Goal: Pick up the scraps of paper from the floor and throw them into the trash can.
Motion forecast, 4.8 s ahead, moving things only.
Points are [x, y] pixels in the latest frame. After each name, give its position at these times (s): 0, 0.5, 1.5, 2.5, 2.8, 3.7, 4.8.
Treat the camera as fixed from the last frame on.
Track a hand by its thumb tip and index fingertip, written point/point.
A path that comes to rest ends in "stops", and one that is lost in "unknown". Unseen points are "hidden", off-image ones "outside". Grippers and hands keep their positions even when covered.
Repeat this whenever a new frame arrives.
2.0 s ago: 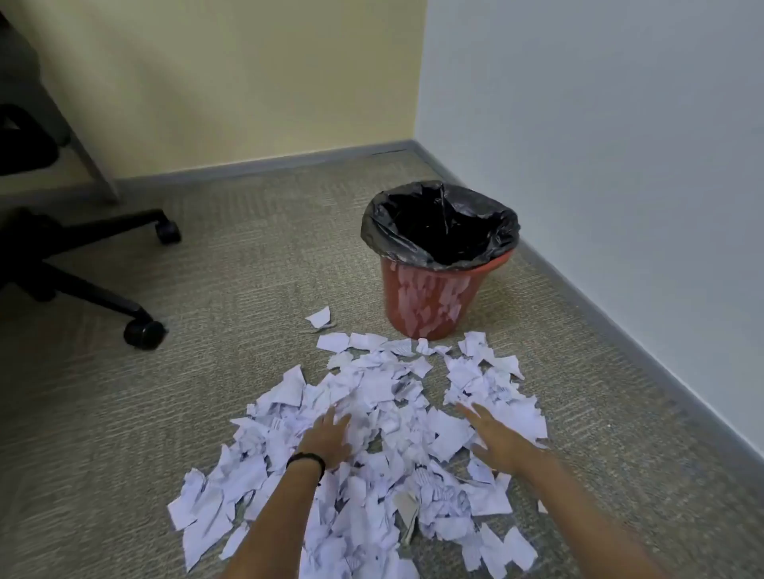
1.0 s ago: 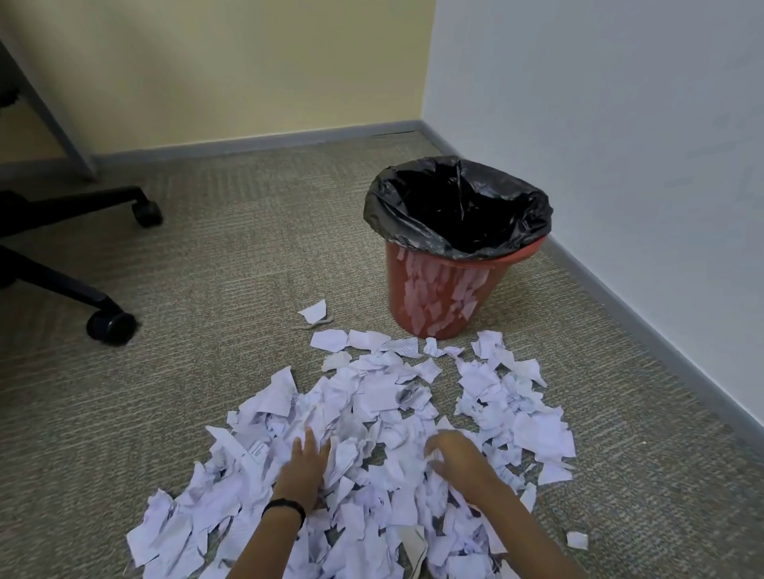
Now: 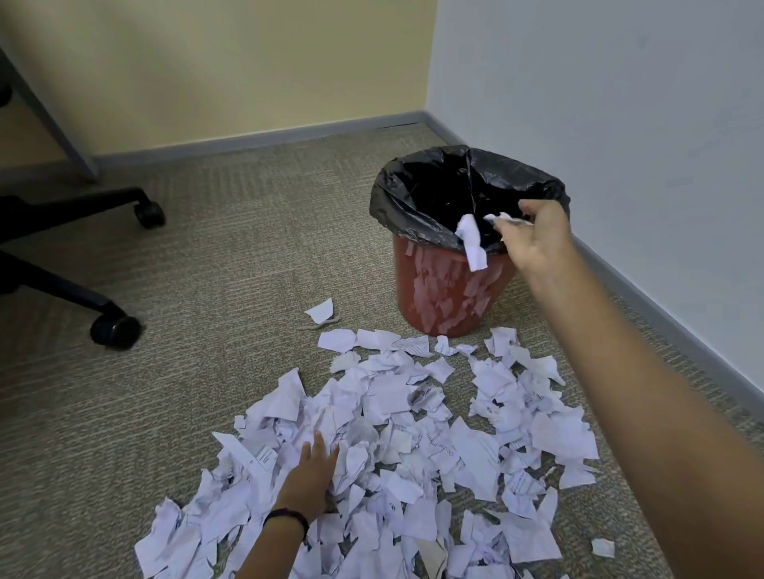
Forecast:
large bunch of white paper scraps: [343, 438] [343, 438] [341, 433] [462, 199] [471, 236] hidden hidden
bunch of white paper scraps: hidden hidden [412, 459] [439, 450] [450, 416] [507, 183] hidden
right hand: [518, 189]/[514, 204] [511, 252]/[488, 249] [411, 479]/[407, 428] [445, 460]/[445, 451] [447, 407]/[450, 400] [509, 180]/[506, 178] [454, 489]/[454, 435]

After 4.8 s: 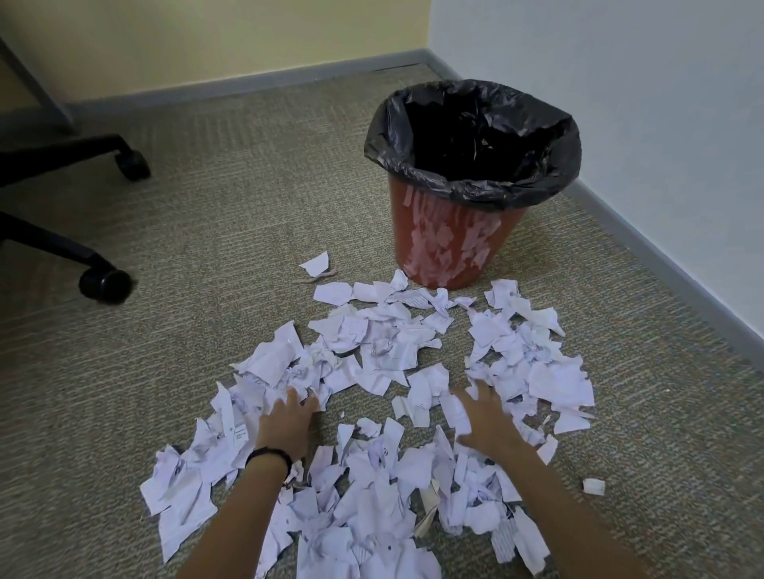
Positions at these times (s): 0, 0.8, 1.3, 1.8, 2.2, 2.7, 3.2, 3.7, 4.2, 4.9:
broad white paper scraps: [457, 412] [447, 382] [480, 199] hidden hidden hidden hidden hidden hidden hidden
bunch of white paper scraps: hidden hidden hidden hidden hidden [318, 421] [385, 261] [464, 168] hidden hidden
bunch of white paper scraps: hidden hidden hidden hidden hidden [362, 431] [421, 353] [470, 328] [513, 222] [487, 178]
left hand: [295, 428]/[310, 396] [288, 428]/[261, 394] [252, 433]/[265, 405] [272, 421]/[270, 404] [318, 420]/[317, 388] [306, 432]/[315, 411] [401, 275]/[383, 247] [451, 82]/[433, 82] [352, 349]/[359, 316] [318, 419]/[310, 377]
right hand: [450, 434]/[451, 385] [456, 372]/[461, 353] [489, 206]/[488, 197] [463, 238]/[459, 217] [358, 502]/[328, 426] [403, 453]/[375, 445] [424, 351]/[422, 348] [458, 330]/[460, 327] [512, 232]/[521, 215] [472, 146]/[489, 112]

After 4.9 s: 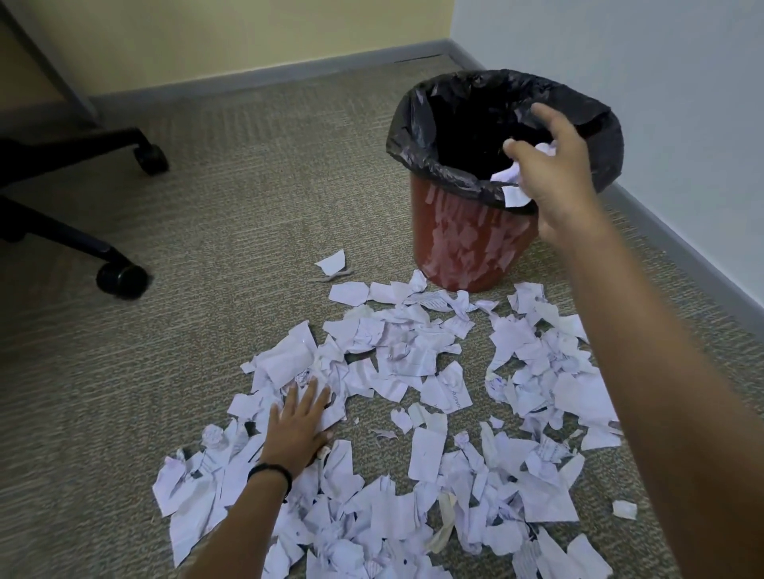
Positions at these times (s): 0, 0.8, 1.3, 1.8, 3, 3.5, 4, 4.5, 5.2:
crumpled white paper scraps: hidden hidden hidden hidden hidden hidden [488, 416] [552, 193] hidden
small wad of white paper scraps: hidden hidden hidden hidden hidden hidden hidden [417, 393] [471, 264]
left hand: [332, 424]/[324, 380] [327, 428]/[324, 383] [322, 421]/[328, 382] [306, 418]/[322, 407] [482, 164]/[486, 113] [441, 399]/[454, 354] [430, 403]/[442, 374] [403, 400]/[429, 394] [480, 271]/[484, 247]
right hand: [506, 141]/[526, 104] [486, 161]/[460, 138] [408, 431]/[400, 383] [431, 454]/[418, 455] [579, 225]/[555, 208] [490, 401]/[481, 359] [492, 420]/[471, 417] [547, 199]/[546, 165] [537, 362]/[549, 335]

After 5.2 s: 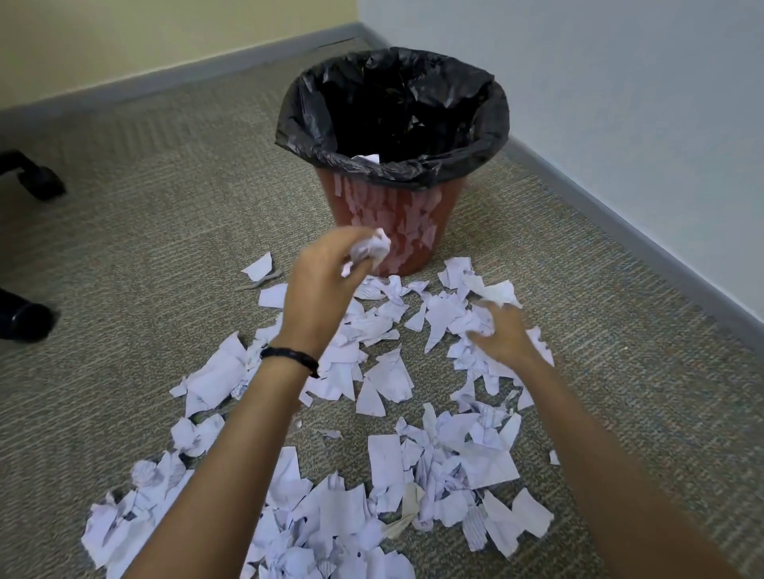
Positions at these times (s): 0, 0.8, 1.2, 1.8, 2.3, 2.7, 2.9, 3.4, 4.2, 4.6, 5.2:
bunch of white paper scraps: [477, 352] [472, 367] [422, 371] [400, 140] [416, 152] hidden hidden hidden hidden hidden hidden
bunch of white paper scraps: hidden hidden hidden [269, 372] [269, 372] [269, 372] [269, 372] [304, 376] [368, 137] [387, 131] hidden
bunch of white paper scraps: hidden hidden hidden hidden hidden [446, 436] [446, 436] [434, 448] [476, 255] [440, 129] hidden
left hand: [377, 255]/[379, 230] [368, 198]/[355, 136] [318, 378]/[292, 344] [300, 399]/[305, 367] [291, 395]/[306, 367] [296, 390]/[307, 355] [290, 387]/[311, 354] [297, 375]/[308, 363] [351, 128]/[353, 88] [375, 29]/[383, 59] [328, 285]/[351, 287]
right hand: [467, 333]/[477, 306] [477, 372]/[466, 374] [408, 365]/[404, 362] [394, 112]/[403, 103] [438, 123]/[443, 102] [445, 276]/[430, 264] [436, 393]/[434, 378] [437, 473]/[422, 421] [461, 236]/[469, 223] [466, 93]/[453, 79] [454, 286]/[436, 274]

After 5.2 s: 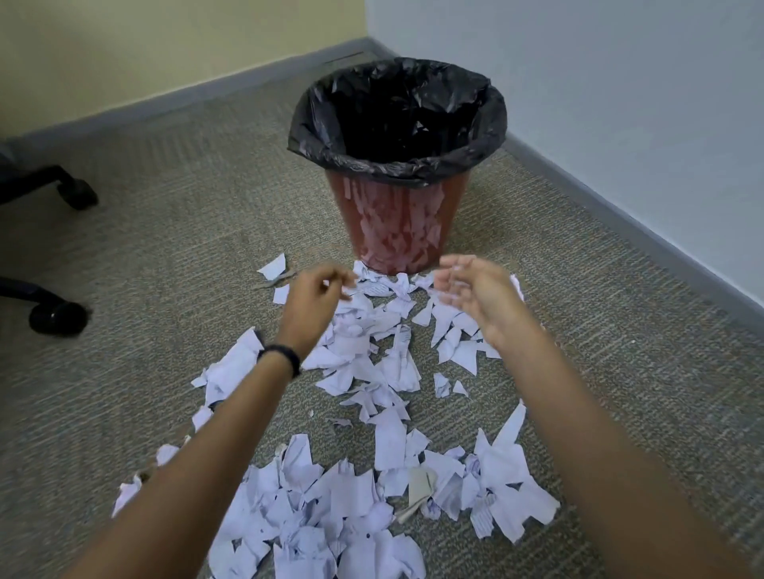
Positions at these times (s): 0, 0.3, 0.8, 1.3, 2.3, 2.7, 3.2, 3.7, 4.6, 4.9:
bunch of white paper scraps: [376, 392] [378, 386] [371, 406] [385, 401] hidden hidden hidden hidden hidden hidden
bunch of white paper scraps: hidden hidden hidden hidden hidden [341, 349] [341, 349] [337, 355] [335, 213] [336, 120]
bunch of white paper scraps: hidden hidden hidden hidden [454, 314] [454, 314] [443, 311] [444, 342] [425, 196] [425, 137]
left hand: [336, 277]/[358, 278] [355, 394]/[368, 374] [350, 432]/[370, 396] [367, 402]/[376, 403] [328, 272]/[335, 261] [354, 391]/[340, 334] [355, 384]/[354, 335] [327, 374]/[344, 344] [335, 231]/[335, 227] [339, 137]/[339, 135]
right hand: [454, 276]/[437, 265] [386, 386]/[381, 371] [385, 459]/[372, 422] [402, 421]/[403, 403] [453, 174]/[437, 152] [461, 326]/[474, 300] [446, 359]/[435, 316] [456, 344]/[448, 339] [436, 206]/[440, 190] [429, 144]/[439, 136]

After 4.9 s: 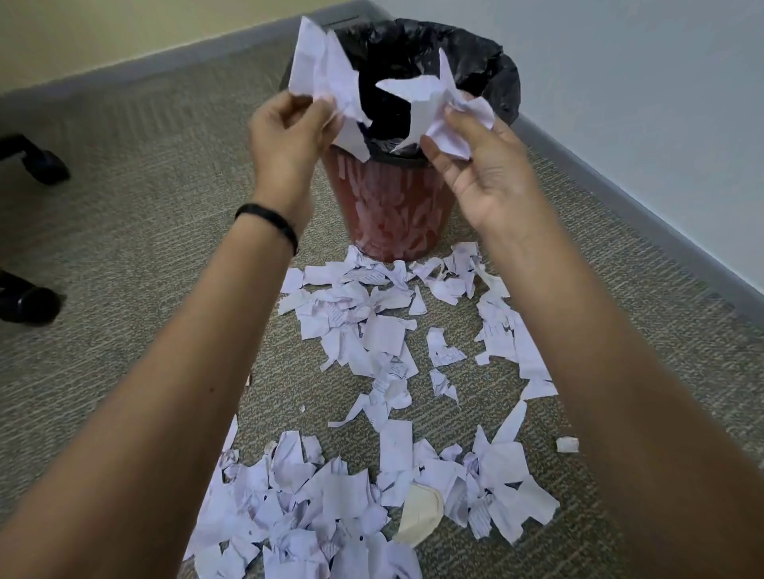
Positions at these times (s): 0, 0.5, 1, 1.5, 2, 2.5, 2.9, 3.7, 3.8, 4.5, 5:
bunch of white paper scraps: [437, 107] [419, 100] hidden hidden hidden hidden hidden hidden hidden hidden hidden
bunch of cream and white paper scraps: [420, 513] [420, 513] [420, 513] [419, 475] [417, 438] [416, 403] [436, 409] [437, 124] [439, 114] hidden hidden
crumpled white paper scraps: hidden hidden hidden hidden hidden hidden hidden [233, 415] [233, 415] [239, 422] [244, 240]
left hand: [333, 106]/[334, 105] [356, 119]/[314, 101] [296, 291]/[291, 264] [327, 512]/[355, 477] outside [304, 504]/[330, 443] [260, 454]/[305, 412] [268, 458]/[280, 415] [279, 449]/[271, 391] [251, 423]/[254, 397] [268, 232]/[263, 225]
right hand: [438, 118]/[450, 108] [430, 38]/[427, 49] [446, 246]/[432, 231] [395, 575]/[365, 532] [421, 482]/[399, 467] [418, 404]/[398, 372] [421, 404]/[413, 385] [455, 108]/[449, 111] [464, 79]/[449, 84] [389, 377]/[401, 326] [404, 401]/[374, 376]

